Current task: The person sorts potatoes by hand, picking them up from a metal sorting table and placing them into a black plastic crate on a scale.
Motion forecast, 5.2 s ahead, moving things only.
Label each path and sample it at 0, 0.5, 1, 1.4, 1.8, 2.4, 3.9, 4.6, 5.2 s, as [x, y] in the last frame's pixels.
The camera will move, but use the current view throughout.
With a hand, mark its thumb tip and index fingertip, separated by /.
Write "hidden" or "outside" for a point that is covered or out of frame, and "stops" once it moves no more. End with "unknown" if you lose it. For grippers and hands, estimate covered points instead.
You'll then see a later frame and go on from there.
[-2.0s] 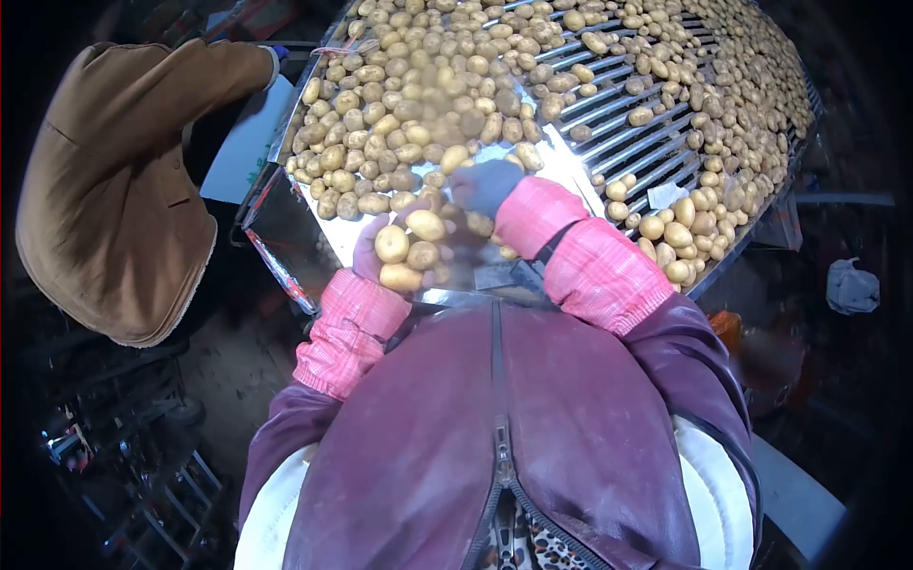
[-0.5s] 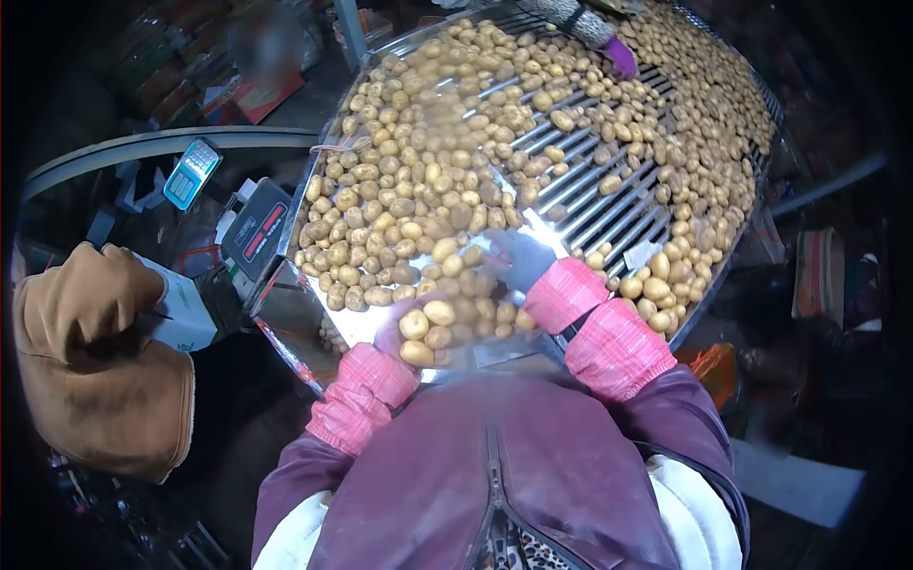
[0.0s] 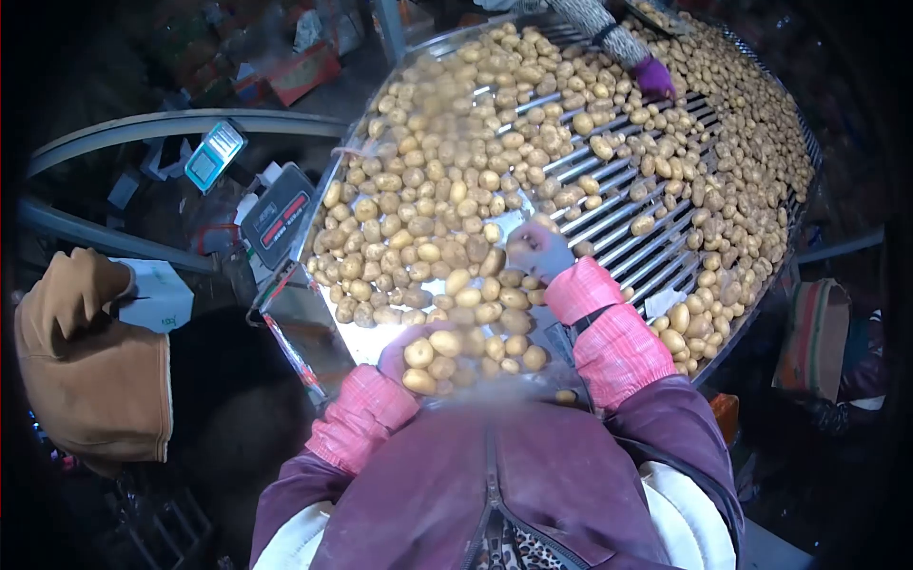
handful of yellow potatoes: [432, 362] [438, 359] [432, 354] [439, 345] [445, 337] [444, 337] [559, 445] outside [560, 562]
left hand: [426, 326]/[451, 323] [444, 337]/[461, 325] [434, 326]/[449, 320] [438, 322]/[455, 317] [445, 320]/[453, 317] [451, 319]/[459, 320] [575, 396]/[578, 426] [627, 562]/outside [619, 495]/[653, 497]
right hand: [514, 250]/[508, 236] [526, 242]/[516, 243] [448, 199]/[448, 174] [457, 206]/[458, 180] [570, 143]/[569, 134] [571, 132]/[563, 109] [599, 447]/[597, 420] outside [557, 564]/[561, 561]

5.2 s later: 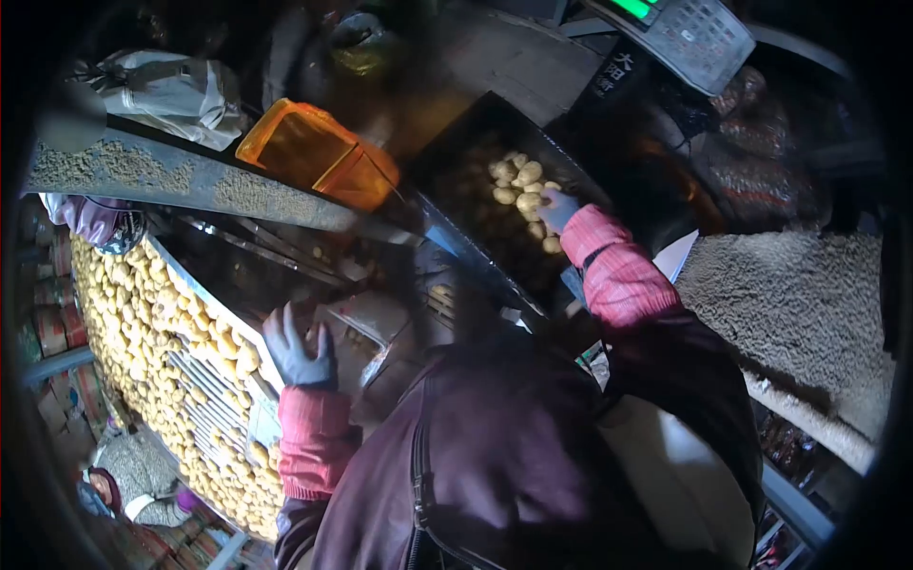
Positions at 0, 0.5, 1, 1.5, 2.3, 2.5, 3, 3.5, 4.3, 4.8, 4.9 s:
left hand: [320, 327]/[284, 302] [307, 374]/[261, 364] [303, 375]/[262, 367] [309, 369]/[268, 356] [314, 366]/[278, 352] [311, 374]/[275, 360] [308, 458]/[282, 455] [314, 484]/[291, 483] [320, 486]/[301, 493] stops
right hand: [532, 211]/[534, 196] [514, 193]/[517, 183] [515, 235]/[517, 222] [432, 200]/[429, 188] [379, 308]/[370, 300] [356, 337]/[350, 330] [300, 426]/[291, 421] [274, 459]/[268, 455] [164, 387]/[151, 372] [172, 375]/[157, 362] [179, 394]/[165, 383]

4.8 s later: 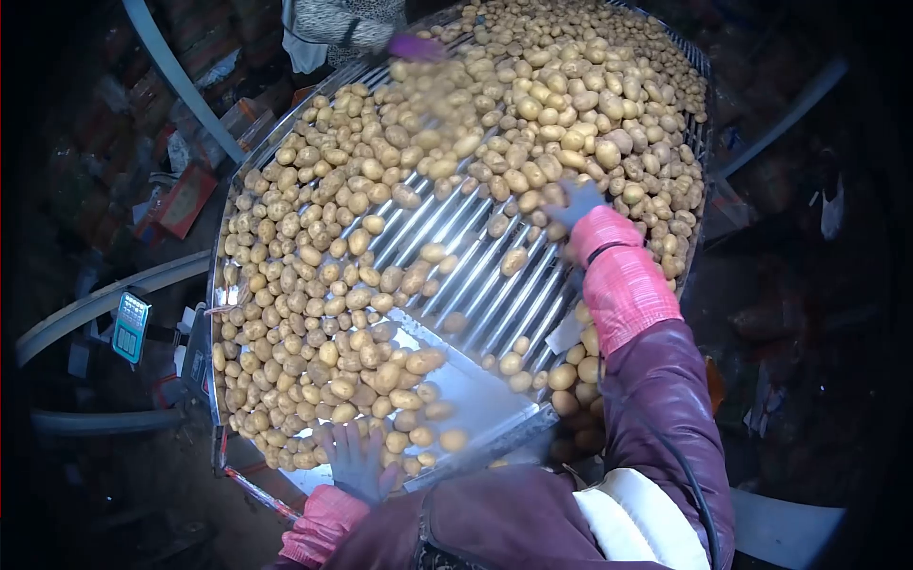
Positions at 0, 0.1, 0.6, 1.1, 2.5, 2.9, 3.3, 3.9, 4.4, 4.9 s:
left hand: [396, 469]/[375, 430] [396, 470]/[375, 432] [395, 469]/[375, 431] [393, 467]/[375, 430] [370, 462]/[342, 429] [313, 476]/[287, 450] [333, 417]/[304, 383] [397, 480]/[389, 449] [328, 445]/[315, 418] [338, 446]/[357, 426]
right hand: [544, 212]/[558, 178] [523, 224]/[533, 187] [480, 170]/[496, 147] [444, 222]/[453, 196] [531, 496]/[531, 494] [484, 504]/[483, 496] [431, 494]/[430, 479] [466, 459]/[462, 434] [454, 382]/[446, 355] [405, 420]/[390, 391]

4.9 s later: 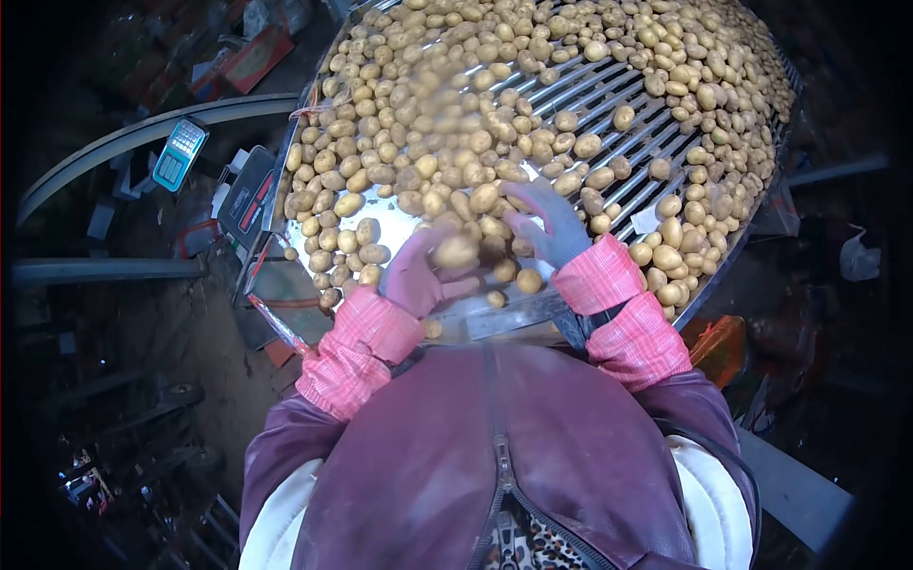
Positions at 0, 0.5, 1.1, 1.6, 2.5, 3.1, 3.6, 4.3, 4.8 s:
handful of large oval potatoes: [455, 252] [429, 292] [406, 282] [408, 272] [418, 259] [428, 276] [428, 296] [430, 275] [469, 289]
pair of yellow potatoes: hidden hidden hidden hidden hidden hidden hidden [636, 160] [628, 400]
left hand: [432, 237]/[453, 228] [432, 259]/[446, 236] [403, 233]/[434, 233] [403, 214]/[441, 226] [409, 176]/[452, 181] [448, 165]/[472, 173] [433, 174]/[468, 181] [439, 209]/[490, 229] [539, 286]/[570, 323]
right hand: [509, 228]/[505, 194] [513, 193]/[512, 158] [476, 168]/[463, 147] [576, 156]/[568, 132] [559, 117]/[557, 99] [580, 56]/[587, 39] [553, 36]/[554, 16] [661, 141]/[623, 121] [640, 392]/[630, 375]

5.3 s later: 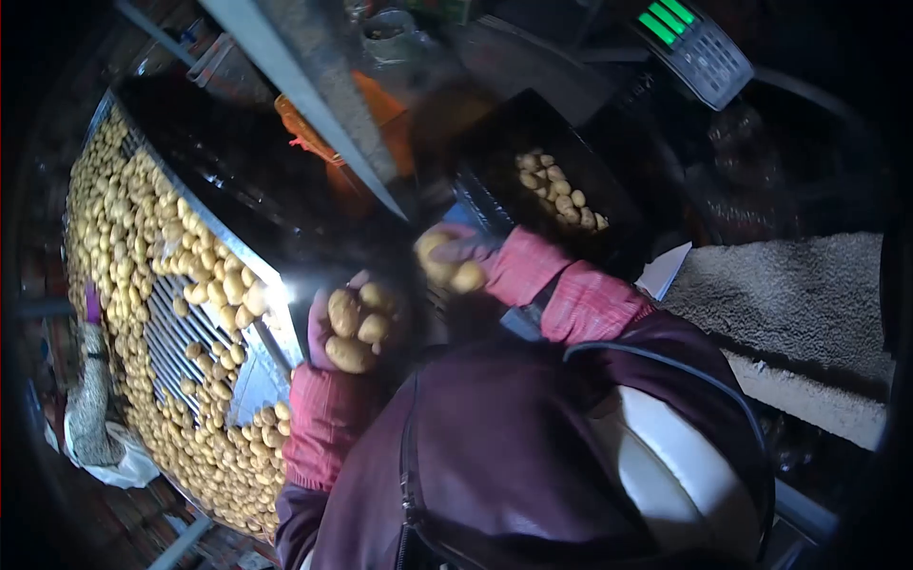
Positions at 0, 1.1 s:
handful of large oval potatoes: [357, 325] [572, 203]
pair of yellow potatoes: [449, 262] [579, 234]
left hand: [327, 287]/[355, 315] [382, 278]/[404, 281]
right hand: [434, 251]/[423, 244] [557, 247]/[558, 234]

